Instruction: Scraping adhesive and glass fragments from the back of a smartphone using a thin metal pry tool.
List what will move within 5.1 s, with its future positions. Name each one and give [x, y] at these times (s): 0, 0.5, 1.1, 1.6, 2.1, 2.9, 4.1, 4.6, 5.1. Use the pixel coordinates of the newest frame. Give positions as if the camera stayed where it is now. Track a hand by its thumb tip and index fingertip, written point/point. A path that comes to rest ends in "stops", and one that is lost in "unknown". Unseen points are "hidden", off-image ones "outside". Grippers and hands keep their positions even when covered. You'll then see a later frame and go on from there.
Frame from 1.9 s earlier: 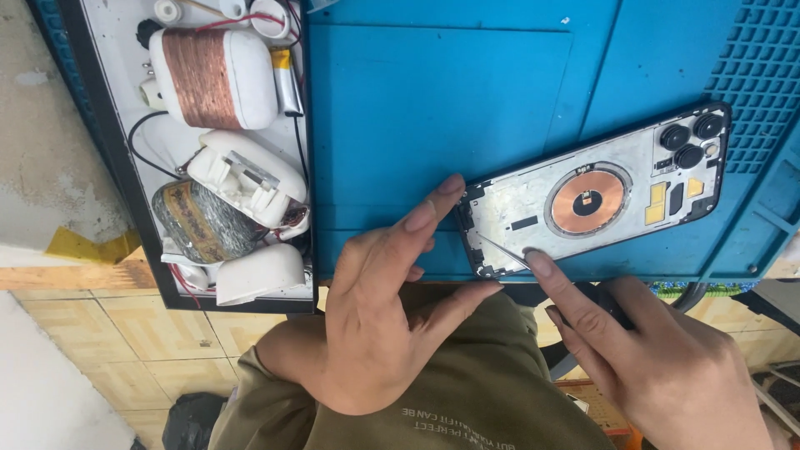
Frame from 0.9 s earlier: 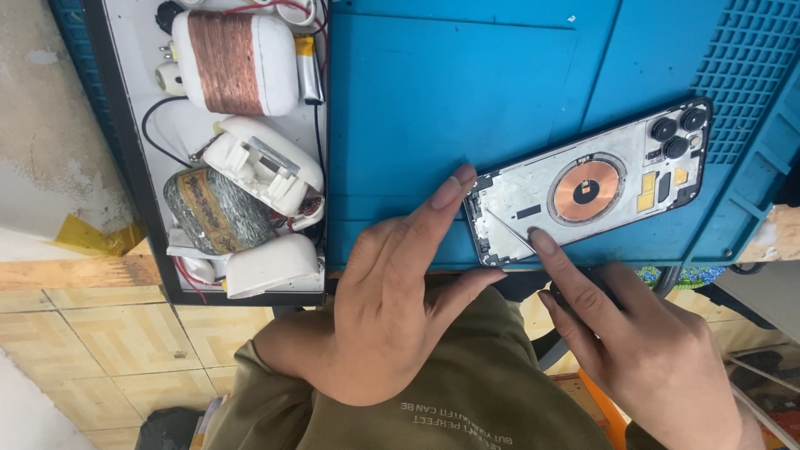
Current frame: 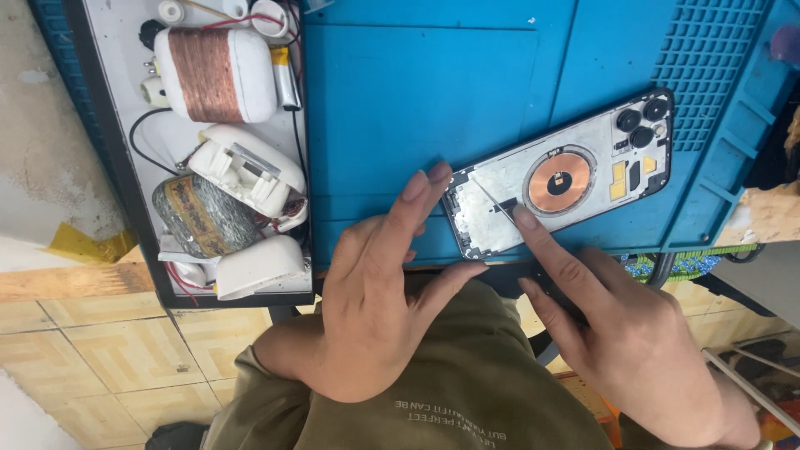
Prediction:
thin metal pry tool with black handle: [538, 251] [565, 260] [566, 267] [566, 275] [601, 267] [586, 268] [631, 260] [618, 264] [588, 273]
left hand: [490, 263]/[420, 190] [495, 262]/[422, 183] [495, 262]/[425, 188] [495, 264]/[432, 192] [495, 256]/[425, 188] [490, 257]/[414, 181] [482, 251]/[427, 183] [486, 257]/[428, 186] [492, 258]/[439, 194]
right hand: [527, 304]/[526, 224] [553, 310]/[538, 237] [560, 311]/[539, 250] [572, 313]/[541, 264] [611, 306]/[576, 253] [606, 308]/[561, 259] [645, 305]/[610, 249] [631, 298]/[599, 249] [637, 307]/[572, 259]

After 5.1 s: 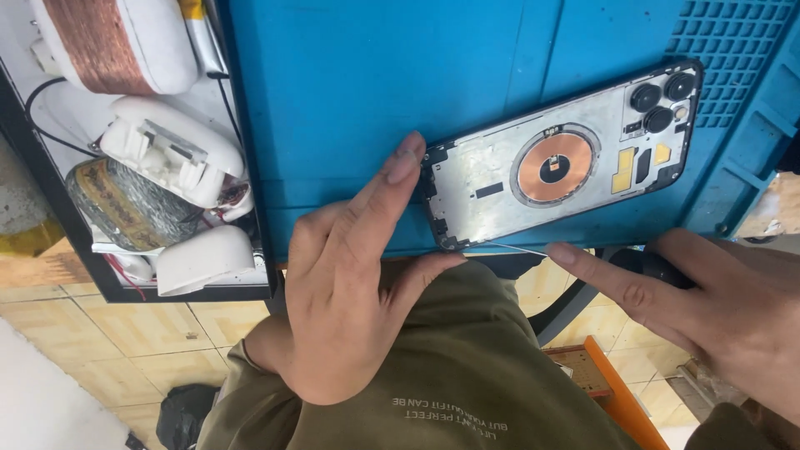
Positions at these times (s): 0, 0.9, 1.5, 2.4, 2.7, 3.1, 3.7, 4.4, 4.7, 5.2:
smartphone with exposed back: [560, 160] [549, 159] [541, 163] [554, 146] [569, 152] [567, 152] [570, 152] [567, 149] [590, 137] [601, 143]
thin metal pry tool with black handle: [588, 261] [570, 260] [548, 281] [524, 240] [555, 228] [619, 218] [573, 223] [679, 226] [610, 222] [611, 215]
left hand: [470, 249]/[403, 175] [462, 248]/[402, 172] [466, 246]/[323, 173] [466, 250]/[285, 217] [471, 249]/[351, 180] [515, 274]/[444, 159] [536, 250]/[502, 138] [564, 300]/[563, 109] [597, 305]/[586, 96] [615, 283]/[608, 98]
right hand: [639, 300]/[569, 246] [635, 281]/[548, 252] [565, 317]/[522, 265] [511, 294]/[504, 212] [545, 294]/[552, 201] [591, 282]/[617, 178] [561, 288]/[569, 189] [637, 277]/[689, 179] [587, 277]/[619, 170] [583, 269]/[625, 170]

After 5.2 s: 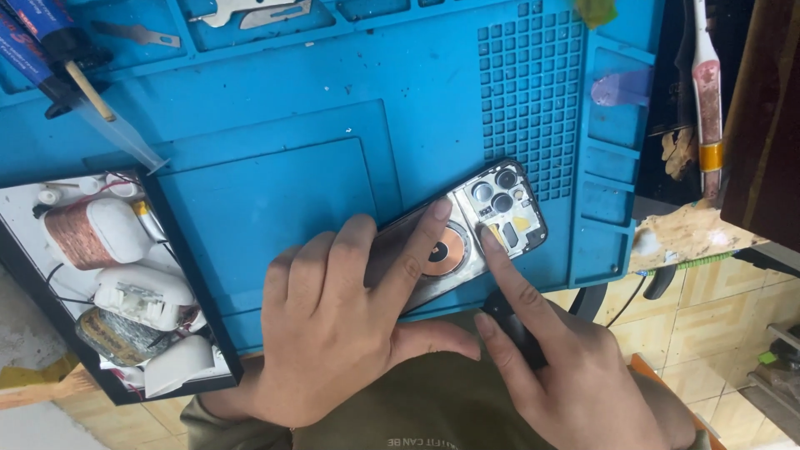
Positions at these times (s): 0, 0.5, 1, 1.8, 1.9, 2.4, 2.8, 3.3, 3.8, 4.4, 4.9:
smartphone with exposed back: [444, 244] [445, 244] [444, 244] [447, 247] [446, 247] [444, 248] [435, 248] [429, 248] [430, 249] [419, 250] [408, 252]
thin metal pry tool with black handle: [495, 284] [499, 292] [571, 298] [552, 287] [552, 286] [552, 282] [550, 278] [562, 287] [566, 308] [526, 323] [516, 307]
left hand: [481, 351]/[436, 214] [491, 353]/[444, 202] [483, 318]/[433, 208] [458, 290]/[436, 226] [455, 290]/[436, 226] [455, 290]/[436, 228] [447, 293]/[426, 229] [445, 296]/[415, 227] [446, 295]/[420, 230] [447, 268]/[459, 245] [434, 286]/[415, 254]
right hand: [484, 332]/[496, 246] [493, 346]/[494, 254] [560, 344]/[567, 261] [539, 331]/[547, 249] [536, 332]/[545, 249] [538, 325]/[545, 237] [537, 323]/[539, 235] [553, 329]/[551, 244] [558, 355]/[550, 269] [515, 359]/[523, 285] [499, 342]/[514, 261]

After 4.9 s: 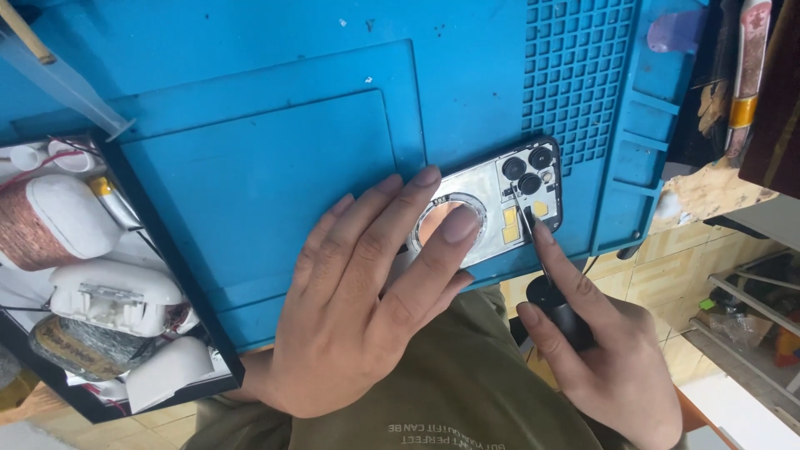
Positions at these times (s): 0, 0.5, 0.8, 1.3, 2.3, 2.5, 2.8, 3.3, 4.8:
thin metal pry tool with black handle: [545, 275] [559, 278] [562, 268] [557, 264] [557, 265] [557, 266] [555, 266] [555, 265] [564, 267]
left hand: [474, 258]/[468, 223] [467, 296]/[490, 245] [473, 280]/[497, 234] [463, 269]/[494, 233] [464, 269]/[492, 236] [463, 271]/[493, 235] [466, 269]/[494, 234] [455, 283]/[491, 241] [498, 322]/[451, 205]
right hand: [527, 312]/[541, 227] [555, 320]/[557, 246] [565, 311]/[541, 245] [565, 311]/[537, 240] [564, 309]/[536, 240] [564, 309]/[535, 237] [563, 308]/[536, 237] [563, 315]/[540, 237] [562, 320]/[553, 231]

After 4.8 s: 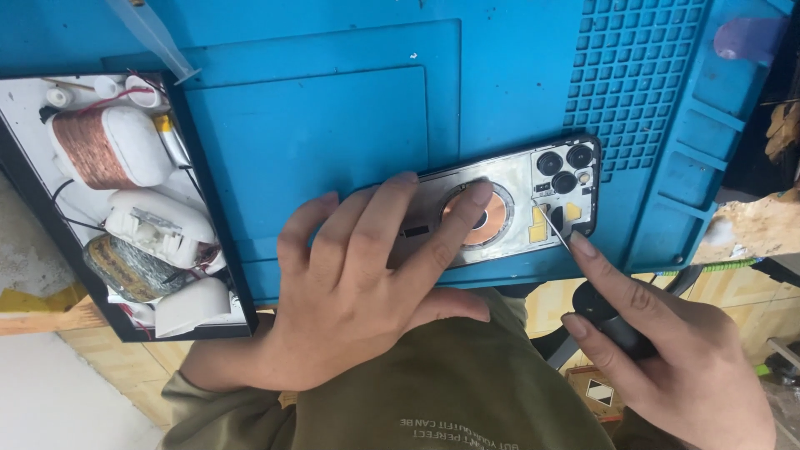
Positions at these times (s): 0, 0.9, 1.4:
thin metal pry tool with black handle: [588, 283] [530, 302] [520, 295]
left hand: [502, 319]/[471, 191] [452, 324]/[435, 229] [436, 302]/[414, 242]
right hand: [576, 337]/[581, 243] [533, 348]/[518, 265] [522, 346]/[497, 264]

